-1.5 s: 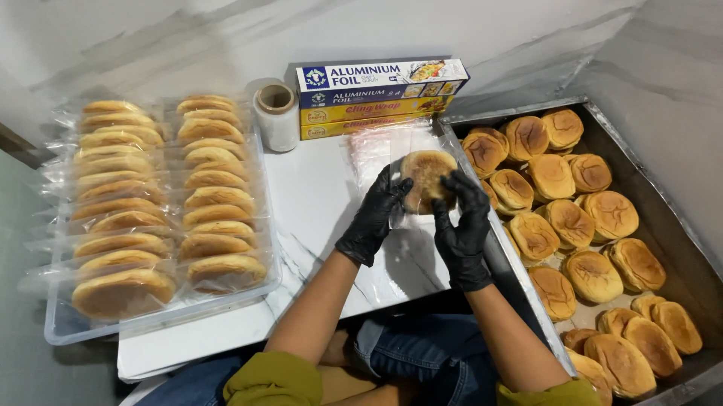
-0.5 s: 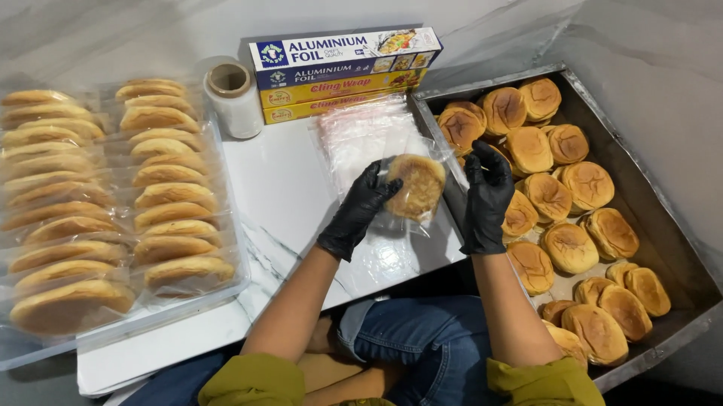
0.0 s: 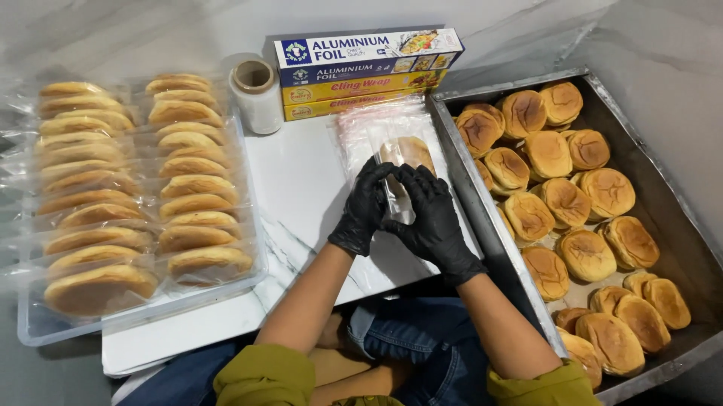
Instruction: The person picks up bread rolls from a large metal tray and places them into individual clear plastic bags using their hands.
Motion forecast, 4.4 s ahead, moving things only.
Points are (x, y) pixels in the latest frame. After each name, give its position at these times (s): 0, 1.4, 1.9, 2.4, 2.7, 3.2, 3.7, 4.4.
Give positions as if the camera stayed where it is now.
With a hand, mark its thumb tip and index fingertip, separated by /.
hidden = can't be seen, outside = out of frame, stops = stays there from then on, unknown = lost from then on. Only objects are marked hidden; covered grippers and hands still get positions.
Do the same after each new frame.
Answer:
bread roll in a clear bag: (407, 164) (174, 280) (113, 261) (129, 281) (125, 281) (117, 282) (95, 297) (95, 297)
left hand: (409, 216)/(390, 162) (150, 294)/(160, 231) (92, 270)/(97, 223) (92, 297)/(107, 274) (91, 297)/(96, 281) (94, 297)/(84, 289) (236, 300)/(235, 259) (386, 169)/(380, 142)
right hand: (378, 224)/(396, 169) (410, 216)/(399, 201) (404, 222)/(393, 210) (405, 223)/(393, 211) (407, 224)/(395, 211) (409, 222)/(396, 208) (418, 209)/(416, 193) (435, 193)/(433, 182)

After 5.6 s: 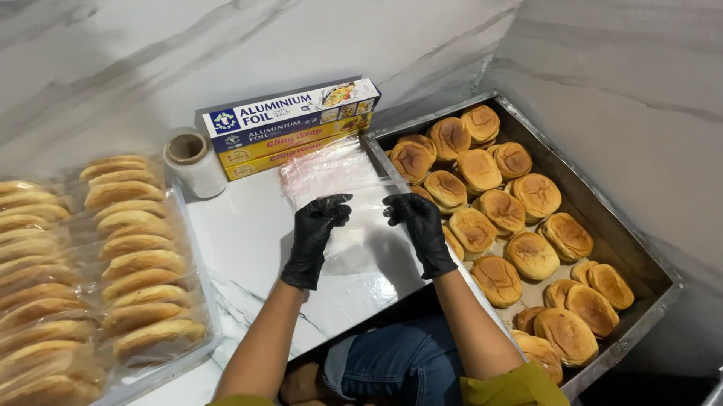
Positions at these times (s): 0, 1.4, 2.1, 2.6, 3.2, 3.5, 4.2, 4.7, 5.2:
round golden bread roll: (537, 195) (537, 195) (537, 195) (537, 195) (537, 195) (537, 195) (537, 195) (535, 188) (550, 181)
clear plastic bag: (364, 231) (360, 253) (369, 254) (377, 245) (381, 259) (379, 262) (376, 259) (369, 250) (369, 257)
left hand: (352, 209)/(345, 196) (347, 214)/(343, 194) (355, 226)/(359, 219) (343, 207)/(352, 200) (337, 212)/(357, 201) (346, 229)/(350, 216) (329, 226)/(324, 225) (333, 222)/(327, 224) (334, 220)/(330, 221)
right hand: (398, 196)/(389, 198) (385, 206)/(384, 190) (396, 204)/(395, 200) (405, 195)/(403, 194) (406, 198)/(404, 194) (400, 202)/(396, 198) (532, 160)/(532, 158) (527, 193)/(559, 188) (553, 186)/(563, 180)

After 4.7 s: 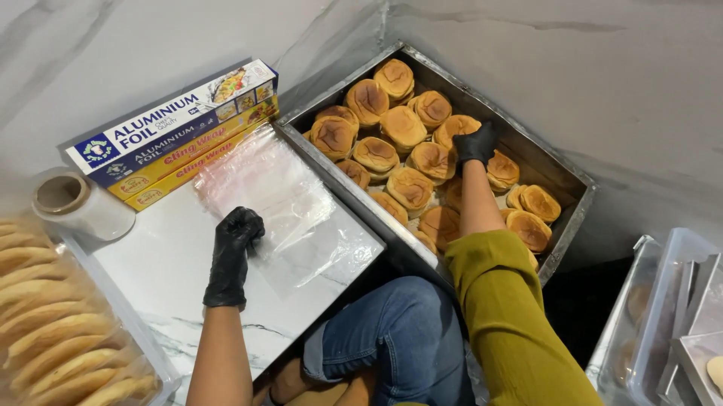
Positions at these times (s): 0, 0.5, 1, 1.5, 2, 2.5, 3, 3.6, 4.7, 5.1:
round golden bread roll: (458, 130) (468, 119) (448, 95) (313, 151) (294, 209) (300, 209) (344, 171) (312, 195) (305, 227) (305, 227)
clear plastic bag: (307, 240) (310, 247) (306, 246) (304, 249) (302, 258) (306, 253) (301, 251) (309, 264) stops
left hand: (261, 223)/(255, 227) (262, 220)/(257, 224) (260, 220)/(255, 219) (261, 209)/(253, 194) (293, 212)/(278, 202) (267, 207)/(276, 221) (286, 230)/(262, 194) (283, 244)/(286, 233) (287, 229)/(289, 222) (286, 222)/(288, 220)
right hand: (451, 137)/(478, 124) (472, 124)/(480, 115) (453, 83)/(461, 83) (318, 146)/(326, 128) (293, 205)/(300, 173) (297, 214)/(303, 170) (348, 168)/(357, 153) (318, 193)/(326, 157) (308, 230)/(296, 196) (310, 235)/(301, 190)

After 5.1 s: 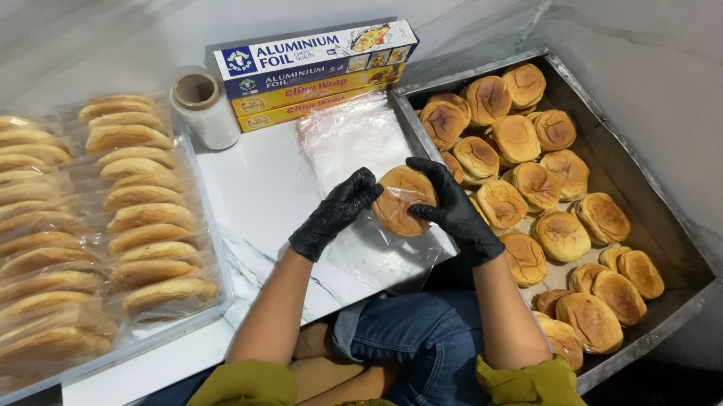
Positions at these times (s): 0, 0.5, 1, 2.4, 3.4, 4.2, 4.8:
round golden bread roll: (406, 201) (395, 212) (390, 204) (375, 230) (361, 236) (377, 214) (392, 211)
clear plastic bag: (391, 237) (389, 233) (386, 221) (375, 227) (367, 228) (377, 207) (395, 197)
left hand: (379, 190)/(381, 188) (388, 196)/(377, 188) (381, 181)/(363, 181) (389, 200)/(366, 190) (369, 184)/(355, 177) (355, 177)/(361, 169) (376, 216)/(375, 173)
right hand: (404, 211)/(411, 163) (396, 207)/(398, 167) (418, 185)/(421, 180) (388, 205)/(389, 197) (400, 210)/(400, 174) (417, 178)/(419, 157) (429, 170)/(434, 151)

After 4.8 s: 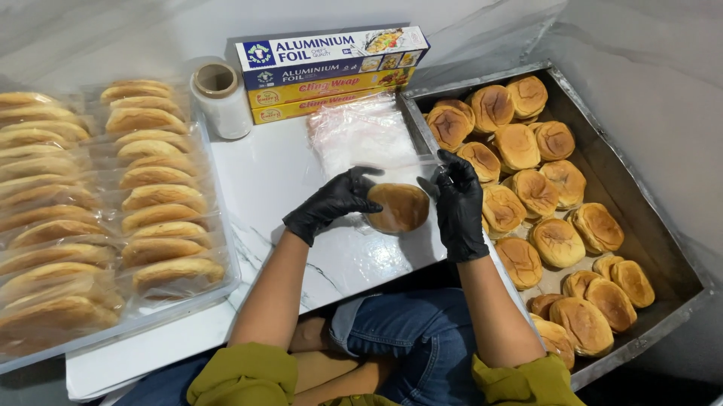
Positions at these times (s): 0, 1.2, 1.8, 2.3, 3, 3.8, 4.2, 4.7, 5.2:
round golden bread roll: (396, 208) (422, 170) (397, 172) (399, 176) (394, 173) (393, 202) (392, 196) (390, 187) (389, 188)
clear plastic bag: (400, 194) (445, 146) (421, 156) (423, 159) (417, 156) (388, 191) (386, 185) (389, 179) (390, 178)
left hand: (381, 211)/(382, 171) (370, 162)/(372, 164) (382, 164)/(381, 153) (384, 168)/(383, 158) (381, 165)/(381, 154) (376, 168)/(385, 156) (374, 164)/(386, 161) (375, 166)/(373, 161) (370, 158)/(371, 151)
right hand: (435, 169)/(440, 152) (436, 166)/(443, 161) (449, 157)/(443, 150) (459, 164)/(467, 158) (436, 168)/(437, 154) (424, 168)/(413, 161) (425, 170)/(416, 161) (431, 168)/(432, 169) (437, 166)/(435, 166)

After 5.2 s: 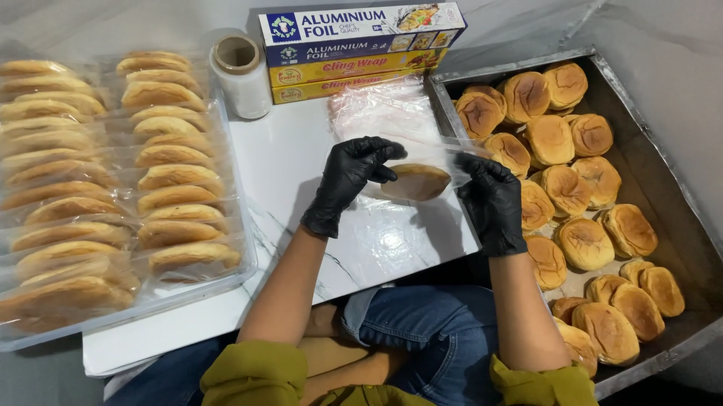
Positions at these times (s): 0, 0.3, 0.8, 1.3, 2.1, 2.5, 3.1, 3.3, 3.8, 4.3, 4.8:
round golden bread roll: (413, 182) (420, 175) (419, 169) (422, 170) (420, 167) (417, 186) (429, 199) (427, 195) (429, 189) (427, 185) (428, 184)
clear plastic bag: (416, 171) (420, 167) (419, 165) (422, 168) (420, 171) (417, 184) (416, 197) (416, 193) (427, 186) stops
left hand: (396, 149)/(398, 142) (392, 148)/(399, 142) (395, 148)/(394, 146) (383, 144)/(384, 132) (404, 159)/(400, 146) (389, 147)/(394, 149) (377, 133)/(390, 163) (386, 152)/(398, 150) (427, 188)/(422, 164) (422, 183)/(417, 156) (398, 155)/(402, 146)
right hand: (467, 161)/(464, 160) (476, 160)/(476, 162) (472, 161)/(477, 162) (475, 157)/(481, 149) (449, 168)/(451, 156) (457, 161)/(456, 156) (462, 163)/(458, 166) (465, 161)/(461, 164) (475, 161)/(484, 158) (502, 154)/(488, 142) (431, 171)/(435, 164)

